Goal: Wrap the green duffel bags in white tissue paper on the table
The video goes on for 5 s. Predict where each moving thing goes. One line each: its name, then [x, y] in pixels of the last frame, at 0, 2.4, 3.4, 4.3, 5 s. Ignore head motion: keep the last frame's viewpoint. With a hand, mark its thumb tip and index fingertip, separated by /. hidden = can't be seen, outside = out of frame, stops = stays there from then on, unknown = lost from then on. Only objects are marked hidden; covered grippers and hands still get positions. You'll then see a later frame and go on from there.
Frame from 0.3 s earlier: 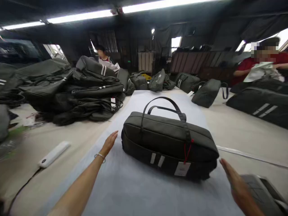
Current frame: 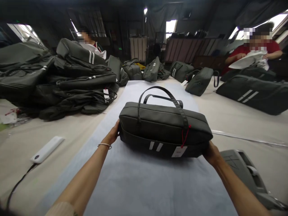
green duffel bag with white stripes: [164, 130] [161, 133] [159, 128] [161, 126] [159, 125]
right hand: [201, 136]/[198, 136] [176, 108]/[178, 115] [178, 102]/[179, 108] [179, 110]/[180, 103] [181, 127]/[183, 129]

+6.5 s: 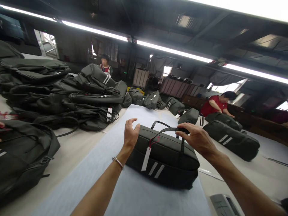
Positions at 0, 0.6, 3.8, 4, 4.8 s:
green duffel bag with white stripes: [161, 157] [163, 150] hidden [158, 169] [158, 169]
white tissue paper sheet: [148, 195] [148, 195] [148, 132] [156, 123] [163, 124]
left hand: [144, 125]/[143, 121] [171, 133]/[166, 122] unknown
right hand: [177, 131]/[177, 128] [174, 120]/[173, 126] [169, 121]/[169, 122] [172, 119]/[173, 120] [193, 148]/[190, 147]

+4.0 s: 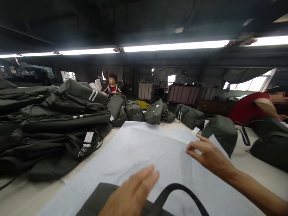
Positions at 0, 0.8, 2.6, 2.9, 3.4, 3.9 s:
white tissue paper sheet: [153, 162] outside outside outside outside hidden
left hand: [148, 204]/[159, 171] [109, 148]/[111, 155] outside outside [25, 196]/[51, 188] outside

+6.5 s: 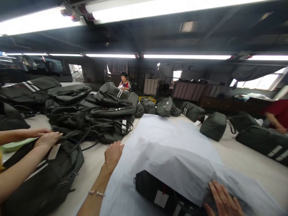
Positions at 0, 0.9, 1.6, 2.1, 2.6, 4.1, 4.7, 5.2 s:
white tissue paper sheet: [180, 168] [183, 170] [191, 182] outside outside outside [202, 190] [187, 184]
left hand: [123, 144]/[121, 144] [206, 199]/[220, 184] [217, 205]/[221, 188] unknown
right hand: [205, 201]/[208, 183] [252, 177]/[255, 183] [228, 182]/[224, 166] [242, 215]/[233, 190] unknown

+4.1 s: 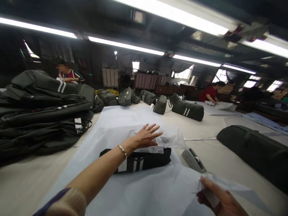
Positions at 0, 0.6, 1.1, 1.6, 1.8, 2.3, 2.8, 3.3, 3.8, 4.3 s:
white tissue paper sheet: [144, 174] [147, 144] [139, 144] [131, 145] [131, 142] [131, 143] [138, 142] [142, 140] [145, 133] [145, 131]
left hand: [156, 144]/[161, 133] [153, 142]/[157, 141] unknown

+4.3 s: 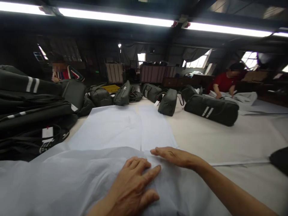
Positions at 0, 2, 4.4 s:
white tissue paper sheet: [126, 180] [114, 208] outside
left hand: [157, 197]/[162, 170] [162, 206]/[166, 183] outside

